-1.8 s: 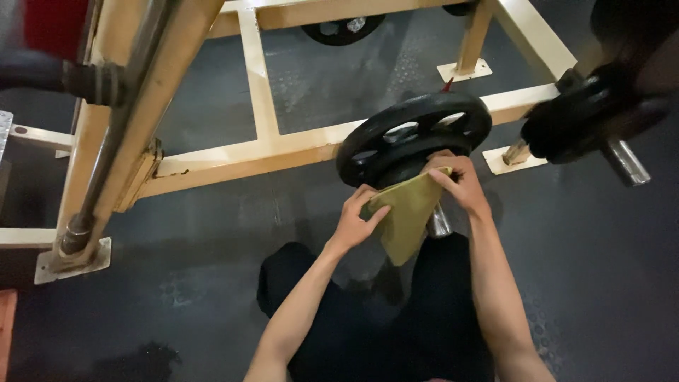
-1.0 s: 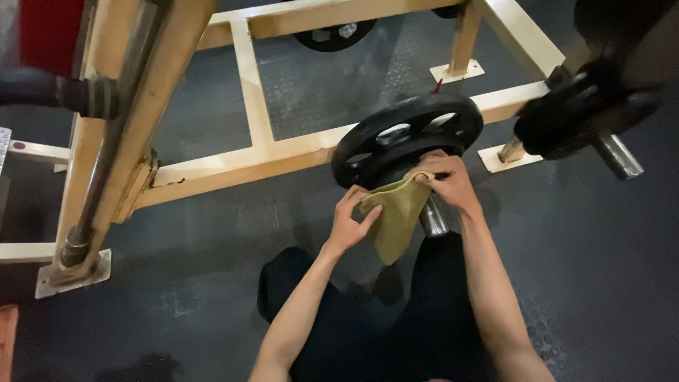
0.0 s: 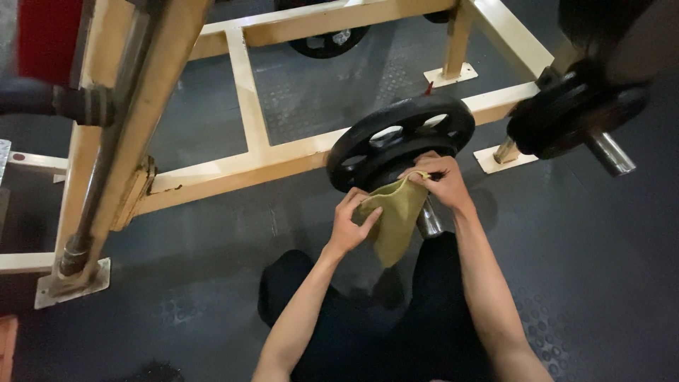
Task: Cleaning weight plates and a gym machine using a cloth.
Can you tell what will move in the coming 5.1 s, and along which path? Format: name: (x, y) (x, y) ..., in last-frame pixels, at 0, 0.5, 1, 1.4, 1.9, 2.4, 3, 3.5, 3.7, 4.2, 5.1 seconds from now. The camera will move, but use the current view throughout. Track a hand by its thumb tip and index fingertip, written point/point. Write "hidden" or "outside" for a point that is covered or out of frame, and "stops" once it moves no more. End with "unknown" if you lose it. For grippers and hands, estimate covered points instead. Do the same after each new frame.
olive green cloth: (395, 218) (395, 218) (396, 221) (400, 224) (416, 237) (476, 282) (527, 378) (553, 373) (589, 320) (642, 302) outside
left hand: (380, 208)/(374, 201) (381, 209)/(375, 202) (382, 212)/(379, 202) (385, 211)/(383, 205) (416, 217)/(413, 216) (502, 262)/(500, 264) (533, 373)/(550, 363) (559, 342)/(568, 332) (534, 313)/(545, 295) (589, 318)/(563, 289) outside/(651, 267)
right hand: (409, 179)/(404, 175) (405, 179)/(400, 176) (396, 182)/(394, 176) (395, 188)/(393, 184) (422, 197)/(416, 199) (503, 263)/(494, 256) (466, 380)/(475, 365) outside (630, 372)/(634, 370) outside outside

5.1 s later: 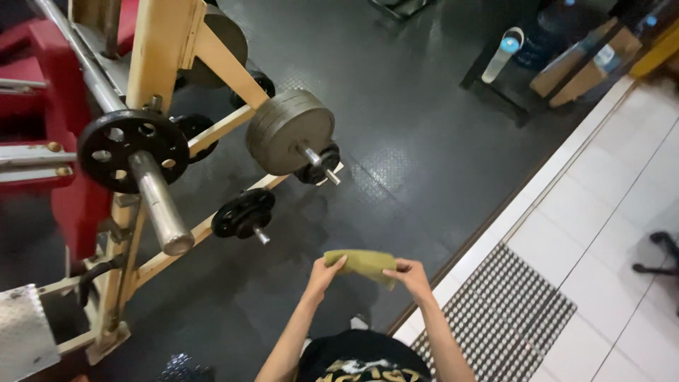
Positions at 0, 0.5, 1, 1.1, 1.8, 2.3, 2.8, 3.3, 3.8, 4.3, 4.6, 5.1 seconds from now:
olive green cloth: (363, 264) (361, 272) (341, 259) (335, 243) (333, 215) (328, 216) (334, 224) (316, 222) (305, 224) (257, 249) (248, 219) (263, 213)
left hand: (345, 259)/(347, 257) (346, 283)/(343, 277) (317, 258)/(314, 261) (311, 244)/(308, 243) (308, 210)/(305, 205) (304, 214)/(302, 211) (308, 217)/(306, 214) (290, 223)/(287, 222) (298, 234)/(282, 224) (231, 248)/(195, 235) (216, 198)/(200, 182) (229, 196)/(219, 187)
right hand: (385, 272)/(386, 266) (385, 263)/(390, 266) (372, 245)/(377, 249) (366, 241)/(369, 242) (362, 206)/(365, 204) (363, 209)/(365, 207) (367, 218)/(370, 216) (351, 207)/(352, 204) (347, 204)/(347, 201) (298, 205)/(301, 201) (254, 163)/(258, 155) (274, 203)/(268, 174)

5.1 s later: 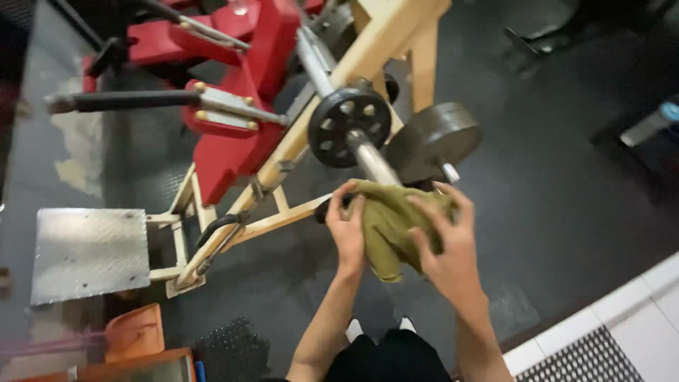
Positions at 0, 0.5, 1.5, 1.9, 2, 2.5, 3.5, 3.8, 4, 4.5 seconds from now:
olive green cloth: (395, 225) (403, 227) (380, 189) (387, 196) (389, 196) (394, 196) (407, 200) (357, 215) (332, 205) (340, 205)
left hand: (359, 194)/(354, 182) (369, 182)/(356, 167) (343, 169)/(342, 156) (377, 181)/(378, 152) (368, 177)/(381, 151) (379, 171)/(364, 142) (385, 186)/(371, 159) (341, 201)/(337, 176) (304, 204)/(331, 182) (312, 226)/(343, 188)
right hand: (418, 222)/(428, 192) (406, 192)/(405, 192) (386, 164)/(404, 138) (395, 187)/(381, 162) (395, 192)/(383, 162) (390, 179)/(372, 152) (426, 166)/(426, 150) (381, 242)/(354, 241) (344, 206)/(321, 216) (365, 218)/(337, 227)

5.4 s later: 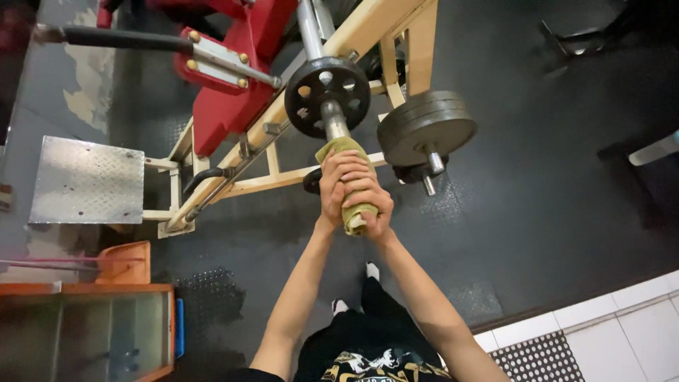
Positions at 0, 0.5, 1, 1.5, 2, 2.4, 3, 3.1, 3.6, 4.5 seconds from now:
olive green cloth: (349, 186) (335, 188) (342, 180) (346, 156) (341, 137) (347, 177) (344, 172) (340, 162) (336, 143) (338, 213)
left hand: (341, 185)/(363, 170) (321, 192)/(346, 172) (310, 179)/(323, 140) (328, 128)/(329, 107) (329, 122)/(330, 99) (334, 166)/(330, 136) (340, 137)/(318, 128) (331, 126)/(321, 120) (327, 113)/(332, 122) (331, 202)/(315, 188)
right hand: (362, 209)/(347, 202) (353, 221)/(332, 206) (327, 196)/(337, 154) (335, 146)/(343, 110) (332, 131)/(336, 99) (339, 179)/(345, 138) (349, 150)/(342, 130) (339, 139)/(333, 120) (335, 130)/(330, 127) (346, 218)/(345, 189)

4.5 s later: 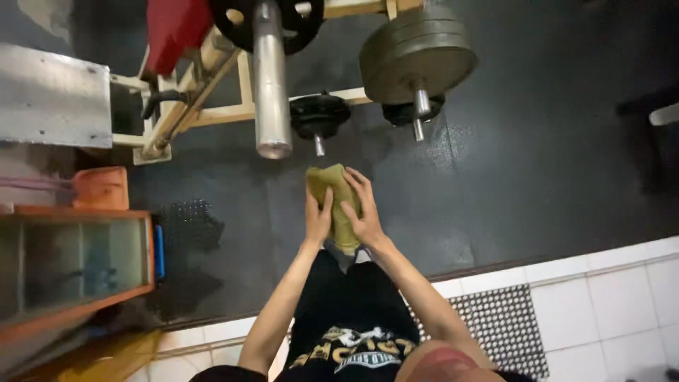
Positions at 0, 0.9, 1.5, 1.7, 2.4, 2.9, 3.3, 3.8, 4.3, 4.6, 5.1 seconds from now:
olive green cloth: (336, 204) (383, 205) (363, 96) (366, 96) (356, 97) (374, 113) (371, 120) (373, 119) (373, 125) (378, 128) (380, 126)
small black weight plate with round holes: (267, 8) (267, 8) (344, 109) (348, 106) (334, 106) (337, 112) (340, 119) (342, 118) (343, 109) (345, 116) (351, 115)
left hand: (330, 193)/(318, 177) (315, 199)/(315, 196) (335, 86)/(332, 76) (344, 92)/(334, 85) (331, 89)/(325, 85) (331, 89)/(325, 84) (352, 87)/(348, 77) (355, 101)/(353, 82) (344, 89)/(343, 71) (327, 99)/(327, 84) (344, 73)/(348, 62)
right hand: (343, 209)/(347, 181) (402, 183)/(412, 169) (352, 101)/(363, 67) (358, 101)/(367, 72) (346, 95)/(359, 66) (377, 92)/(371, 87) (359, 114)/(372, 83) (362, 112)/(367, 92) (372, 113)/(387, 91) (375, 117)/(390, 94) (381, 114)/(390, 91)

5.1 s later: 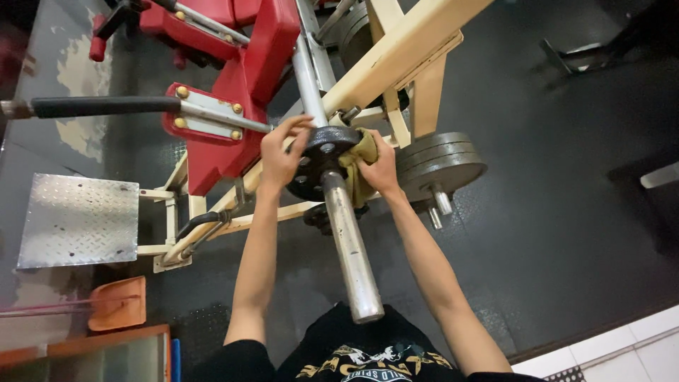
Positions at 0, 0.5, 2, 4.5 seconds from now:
olive green cloth: (359, 166) (355, 157) (352, 152) (388, 148)
small black weight plate with round holes: (327, 164) (333, 164) (332, 156) (344, 157)
left hand: (309, 131)/(311, 117) (333, 146)/(325, 129) (316, 141)/(310, 128) (376, 135)/(378, 116)
right hand: (356, 154)/(359, 131) (347, 152)/(357, 117) (343, 141)/(350, 112) (495, 373)/(499, 358)

